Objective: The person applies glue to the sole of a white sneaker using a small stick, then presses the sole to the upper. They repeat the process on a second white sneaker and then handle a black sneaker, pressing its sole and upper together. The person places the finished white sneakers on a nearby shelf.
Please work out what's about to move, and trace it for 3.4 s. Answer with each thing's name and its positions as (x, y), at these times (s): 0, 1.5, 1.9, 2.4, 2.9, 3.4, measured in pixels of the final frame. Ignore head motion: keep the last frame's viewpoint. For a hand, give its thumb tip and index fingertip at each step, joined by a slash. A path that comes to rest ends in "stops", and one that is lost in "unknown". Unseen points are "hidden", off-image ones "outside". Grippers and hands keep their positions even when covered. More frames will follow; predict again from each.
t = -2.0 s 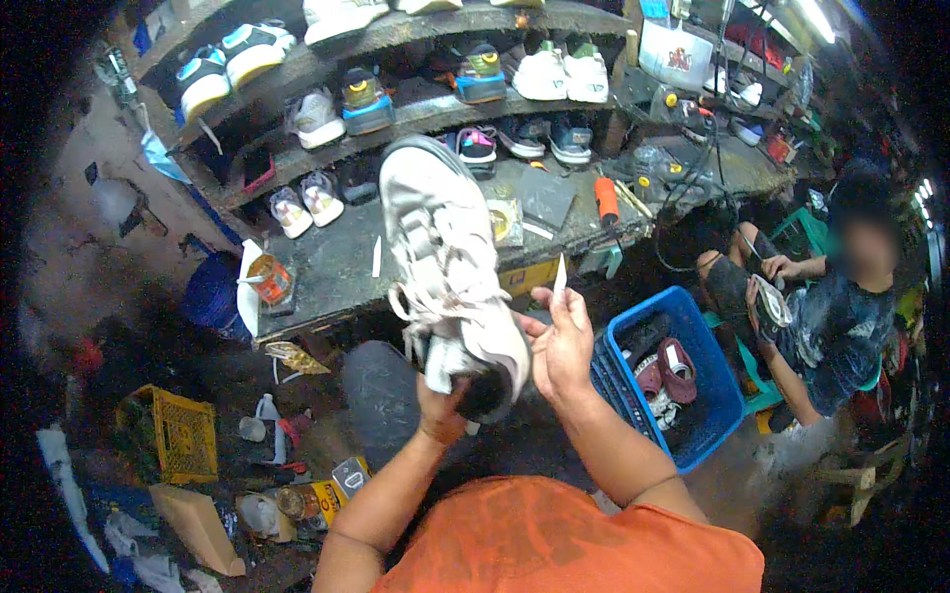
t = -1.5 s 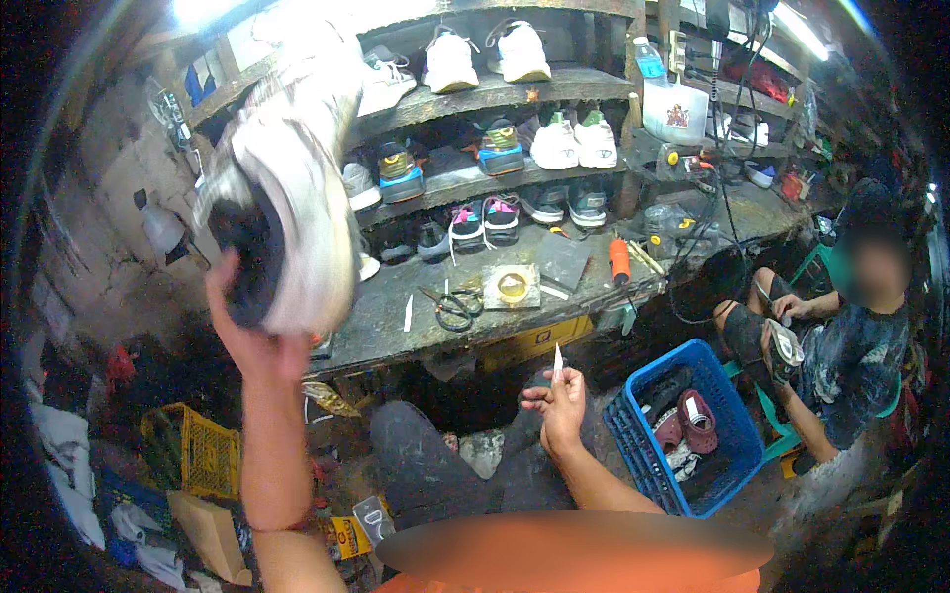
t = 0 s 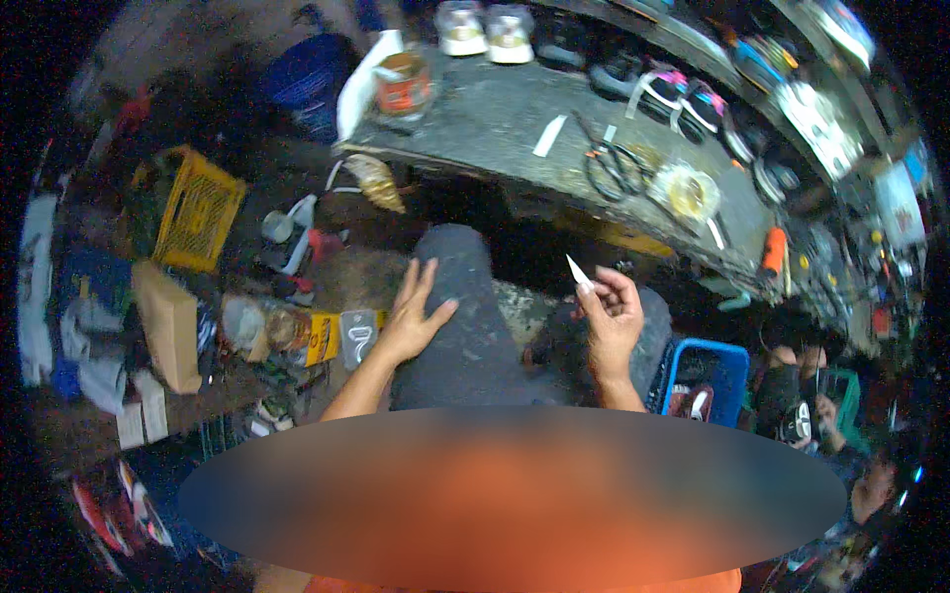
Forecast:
yellowish glue-encrusted flap: (374, 181) (347, 225) (345, 221) (345, 222) (374, 182) (374, 182)
left hand: (448, 305)/(427, 264) (315, 257)/(329, 246) (289, 259)/(321, 245) (293, 272)/(316, 265) (331, 246)/(338, 251) (421, 249)/(409, 226)
right hand: (581, 289)/(592, 274) (376, 262)/(377, 259) (343, 262)/(347, 252) (422, 254)/(424, 239) (703, 228)/(706, 227) (695, 240)/(701, 247)

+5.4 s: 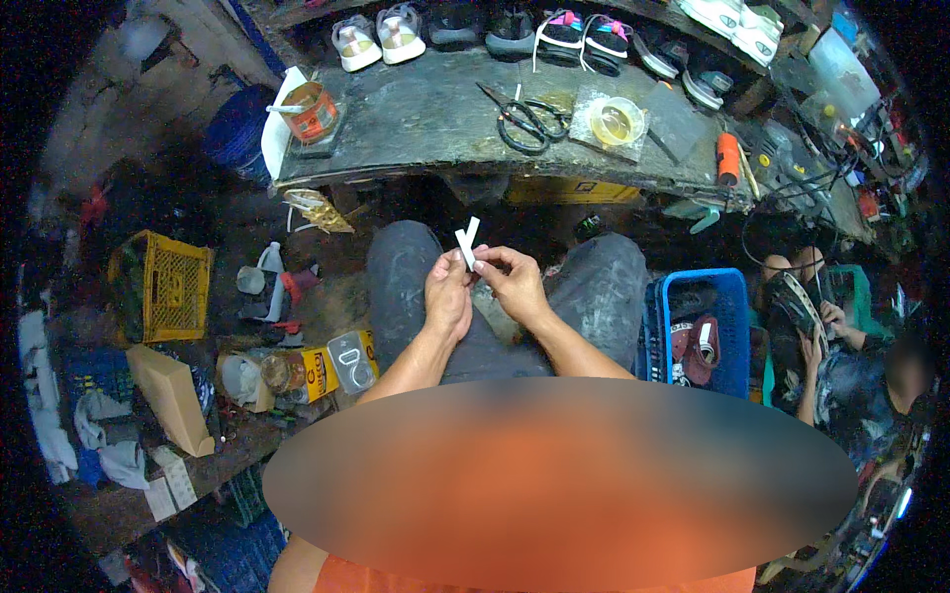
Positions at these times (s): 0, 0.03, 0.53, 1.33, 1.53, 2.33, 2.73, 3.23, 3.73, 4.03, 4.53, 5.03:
short white strip: (465, 248) (465, 248) (468, 237) (283, 390) (277, 398) hidden hidden hidden hidden hidden hidden hidden
long tapered white strip: (471, 234) (471, 235) (478, 229) (285, 381) (278, 388) hidden hidden hidden hidden hidden hidden hidden
flat grey square lid: (675, 123) (675, 123) (675, 123) (675, 123) (675, 123) (675, 123) (675, 123) (667, 120) (620, 109) (616, 95) (680, 118) (689, 118)
square glue block with round well: (610, 122) (610, 122) (610, 122) (610, 122) (610, 122) (610, 122) (610, 122) (610, 122) (606, 123) (603, 125) (658, 134) (672, 133)
left hand: (457, 251)/(464, 246) (458, 250)/(465, 246) (469, 249)/(470, 246) (293, 390)/(291, 389) (292, 396)/(291, 395) (312, 403)/(313, 399) (343, 303)/(313, 269) (449, 279)/(437, 247) stops
right hand: (477, 266)/(475, 258) (477, 264)/(475, 257) (486, 251)/(488, 248) (503, 263)/(505, 261) (506, 263)/(508, 262) (480, 273)/(485, 264) (531, 245)/(530, 235) (657, 145)/(677, 118) (620, 153)/(628, 116) (593, 137)/(615, 95) (661, 137)/(686, 115) (668, 138)/(703, 124)

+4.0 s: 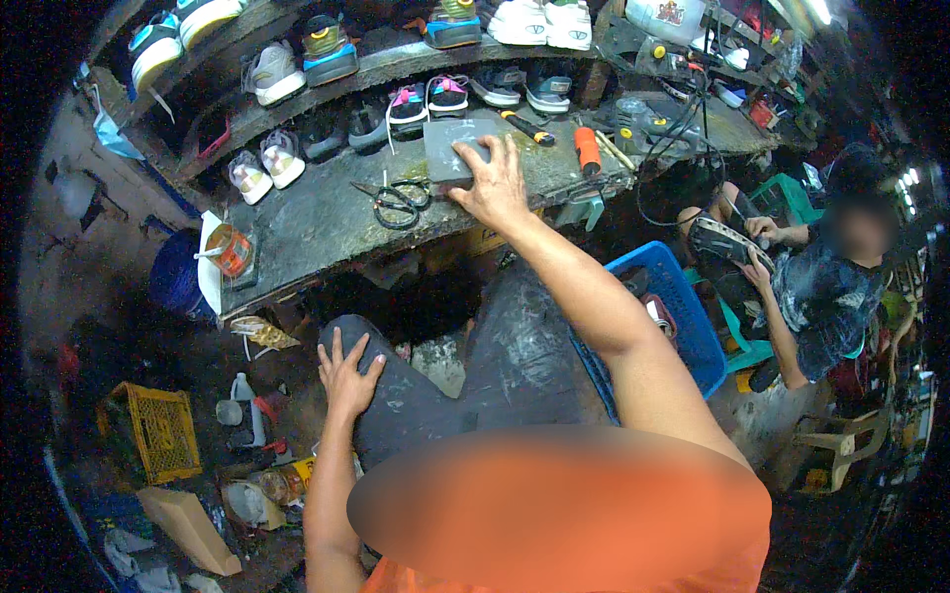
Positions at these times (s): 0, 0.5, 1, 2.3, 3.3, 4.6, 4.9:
flat grey square lid: (459, 147) (526, 137) (530, 134) stops
square glue block with round well: (459, 176) (516, 160) (527, 153) (528, 164) stops
white sneaker with tan stripes: (282, 157) (282, 157) (282, 157) (282, 157) (341, 282) (379, 397) (380, 396)
right hand: (457, 190)/(460, 146) (520, 161)/(534, 131) (524, 160)/(551, 131) (413, 292)/(411, 268) (398, 329)/(391, 282) (430, 401)/(407, 368) (429, 398)/(404, 367)

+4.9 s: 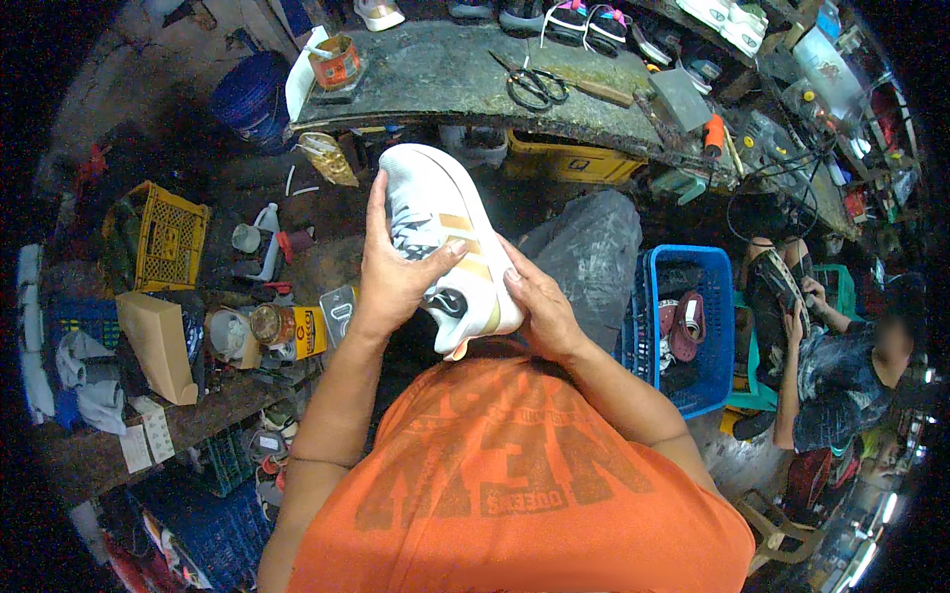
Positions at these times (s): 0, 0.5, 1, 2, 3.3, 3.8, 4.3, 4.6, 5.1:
white sneaker with tan stripes: (448, 252) (451, 244) (477, 258) (497, 270) (502, 264) (484, 262) (501, 260) (505, 272) (517, 307)
left hand: (462, 248)/(390, 179) (437, 228)/(392, 177) (488, 310)/(476, 274) (506, 251)/(498, 237) (507, 253)/(502, 237) (493, 281)/(475, 254) (506, 272)/(500, 255) (513, 288)/(511, 269) (525, 317)/(526, 300)
right hand: (506, 271)/(484, 235) (508, 262)/(484, 234) (540, 243)/(501, 226) (528, 252)/(530, 212) (531, 256)/(526, 213) (498, 303)/(509, 223) (510, 290)/(522, 231) (523, 292)/(528, 240) (544, 332)/(537, 287)

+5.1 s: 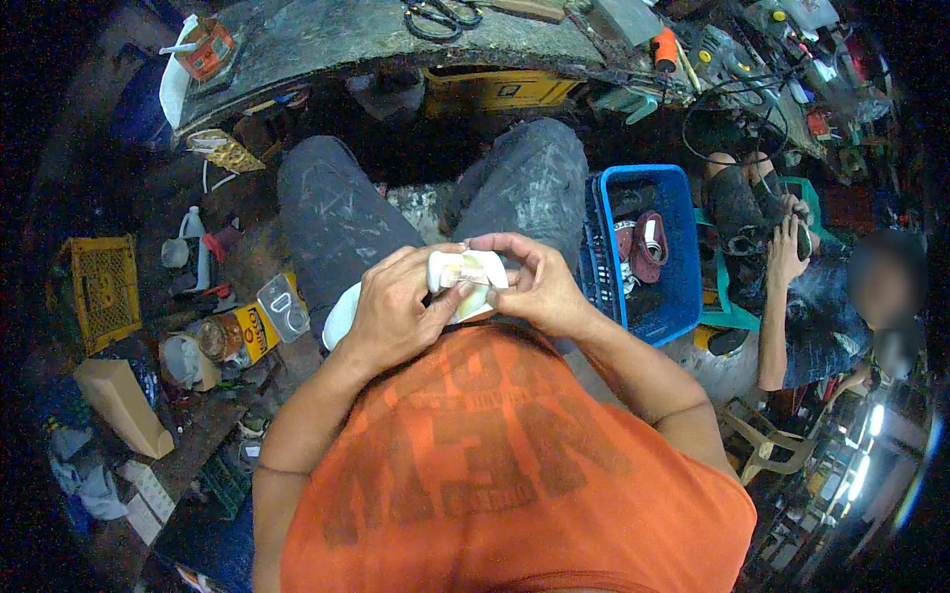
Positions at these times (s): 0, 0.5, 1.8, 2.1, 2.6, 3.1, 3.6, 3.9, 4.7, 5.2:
white sneaker with tan stripes: (445, 289) (433, 256) (475, 263) (466, 244) (464, 248) (463, 241) (459, 239) (463, 241) (477, 246) (487, 245)
left hand: (462, 289)/(459, 269) (492, 351)/(478, 309) (455, 195)/(436, 154) (437, 159)/(415, 130) (431, 152)/(426, 134) (461, 165)/(415, 113) (460, 181)/(418, 121) (446, 184)/(414, 120) (456, 200)/(459, 117) (466, 206)/(466, 110)
right hand: (488, 299)/(471, 246) (522, 252)/(463, 235) (446, 162)/(433, 134) (449, 160)/(449, 133) (435, 161)/(455, 139) (466, 187)/(452, 140) (489, 167)/(459, 158) (481, 167)/(468, 148) (490, 146)/(486, 136) (495, 132)/(493, 132)

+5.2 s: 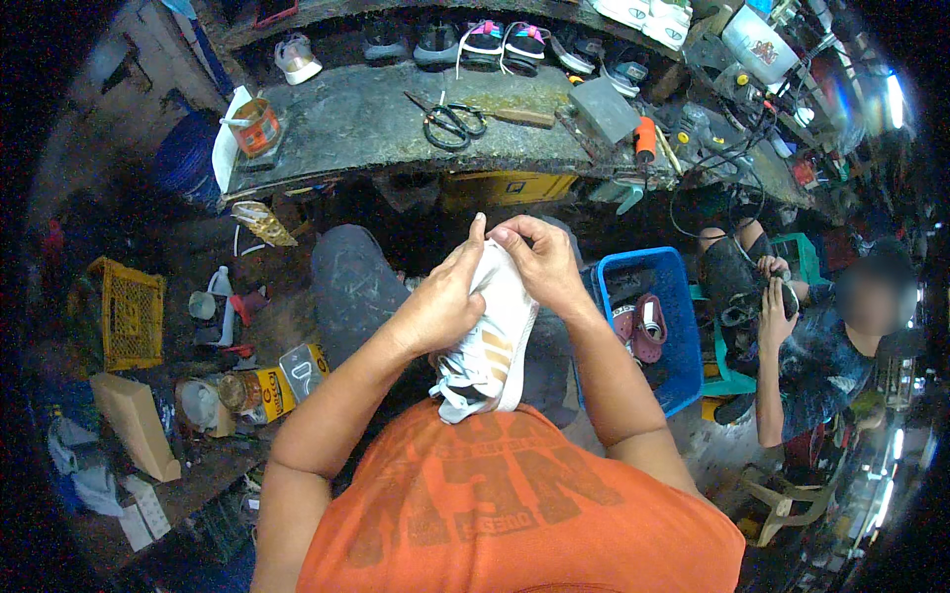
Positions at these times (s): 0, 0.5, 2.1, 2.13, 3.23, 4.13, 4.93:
white sneaker with tan stripes: (490, 329) (496, 330) (518, 312) (519, 312) (508, 311) stops
left hand: (473, 296)/(473, 214) (480, 298)/(464, 216) (485, 238)/(525, 248) (486, 240)/(526, 249) (466, 291)/(483, 236) (415, 239)/(481, 245) (455, 246)/(490, 264)
right hand: (496, 233)/(495, 232) (496, 230)/(499, 241) (531, 295)/(538, 278) (531, 297)/(539, 279) (504, 321)/(532, 289) (525, 342)/(550, 318) (522, 352)/(548, 335)

